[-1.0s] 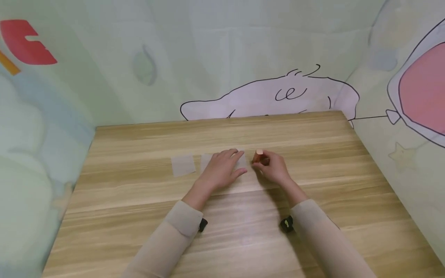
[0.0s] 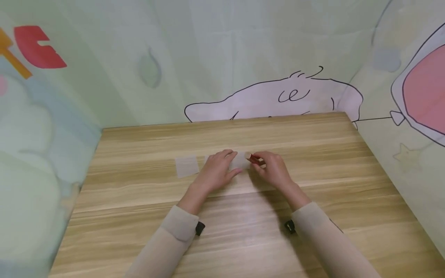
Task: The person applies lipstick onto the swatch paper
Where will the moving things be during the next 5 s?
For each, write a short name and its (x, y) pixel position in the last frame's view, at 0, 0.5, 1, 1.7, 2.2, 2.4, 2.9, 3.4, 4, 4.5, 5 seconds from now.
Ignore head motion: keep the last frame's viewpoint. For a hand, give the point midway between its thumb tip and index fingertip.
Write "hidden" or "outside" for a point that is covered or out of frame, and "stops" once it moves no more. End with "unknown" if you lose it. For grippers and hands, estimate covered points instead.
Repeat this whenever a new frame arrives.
rose-gold lipstick tube: (257, 161) (251, 162) (240, 169) (229, 173) (225, 173) (224, 174) (232, 171) (230, 168) (233, 163) stops
rose-gold lipstick cap: (250, 157) (239, 160) (227, 168) (214, 175) (210, 174) (210, 176) (197, 173) (187, 172) (166, 175) (155, 178) (149, 182)
left hand: (231, 160) (226, 161) (221, 168) (212, 176) (209, 176) (208, 177) (197, 175) (186, 171) (167, 175) (155, 179) (149, 182)
right hand: (244, 160) (237, 163) (226, 170) (215, 176) (210, 176) (210, 177) (222, 174) (221, 171) stops

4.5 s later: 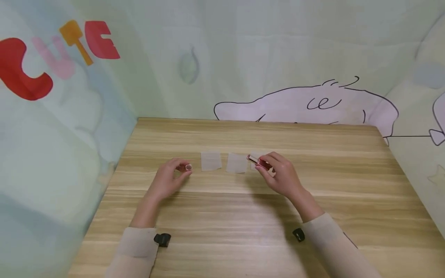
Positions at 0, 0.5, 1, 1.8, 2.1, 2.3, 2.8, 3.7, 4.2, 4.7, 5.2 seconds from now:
rose-gold lipstick tube: (259, 161) (257, 162) (258, 162) (247, 162) (243, 163) (240, 164) (239, 164) (238, 164) (239, 162) (244, 159) (245, 157)
left hand: (184, 168) (177, 170) (183, 162) (216, 163) (224, 163) (228, 164) (228, 165) (227, 166) (228, 166) (222, 165) (212, 172)
right hand: (248, 164) (247, 165) (246, 165) (237, 164) (233, 165) (231, 166) (232, 166) (233, 167) (234, 165) (238, 159) (240, 158)

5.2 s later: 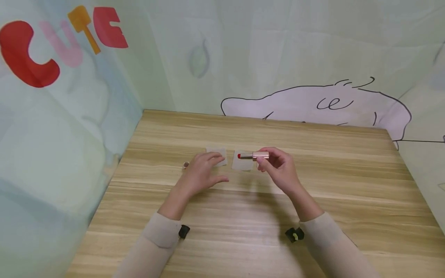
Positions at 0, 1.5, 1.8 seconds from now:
rose-gold lipstick tube: (254, 155) (245, 151) (235, 149)
left hand: (218, 169) (208, 174) (208, 174)
right hand: (248, 156) (240, 152) (228, 150)

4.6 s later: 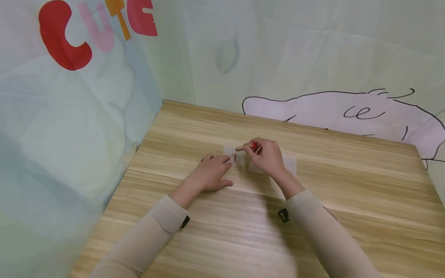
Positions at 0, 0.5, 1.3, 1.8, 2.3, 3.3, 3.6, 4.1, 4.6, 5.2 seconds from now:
rose-gold lipstick tube: (249, 148) (261, 142) (272, 144) (276, 147) (279, 149) (274, 155) (274, 155) (271, 155) (270, 160) (278, 151)
left hand: (224, 173) (230, 171) (244, 178) (249, 180) stops
right hand: (238, 149) (249, 143) (262, 144) (266, 146) (267, 148) (263, 156) (263, 155) (260, 155) (257, 161) (267, 152)

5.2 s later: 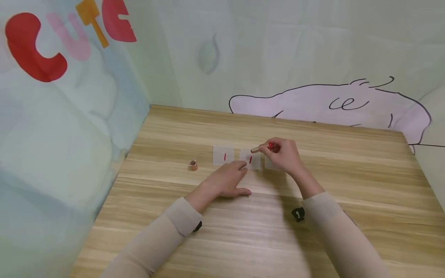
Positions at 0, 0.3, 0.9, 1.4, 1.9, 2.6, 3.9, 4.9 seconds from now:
rose-gold lipstick tube: (264, 148) (270, 145) (286, 146) (289, 148) (288, 151) (285, 153) (287, 150) (271, 156)
left hand: (240, 180) (243, 177) (260, 178) (264, 178) (262, 180) (262, 180) (259, 156) (258, 158)
right hand: (254, 149) (260, 147) (276, 146) (278, 148) (277, 151) (273, 153) (275, 150) (264, 153)

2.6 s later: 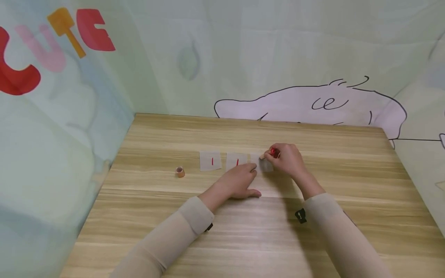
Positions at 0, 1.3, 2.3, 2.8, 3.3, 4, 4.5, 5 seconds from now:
rose-gold lipstick tube: (270, 154) (270, 152) (254, 158) (252, 160) (251, 162) (255, 159) (260, 157) (262, 157)
left hand: (249, 183) (244, 159) (242, 160) (240, 161) (238, 165) (218, 158) (186, 159) (169, 172)
right hand: (258, 155) (259, 152) (248, 156) (244, 158) (242, 162) (246, 159) (251, 157) (253, 156)

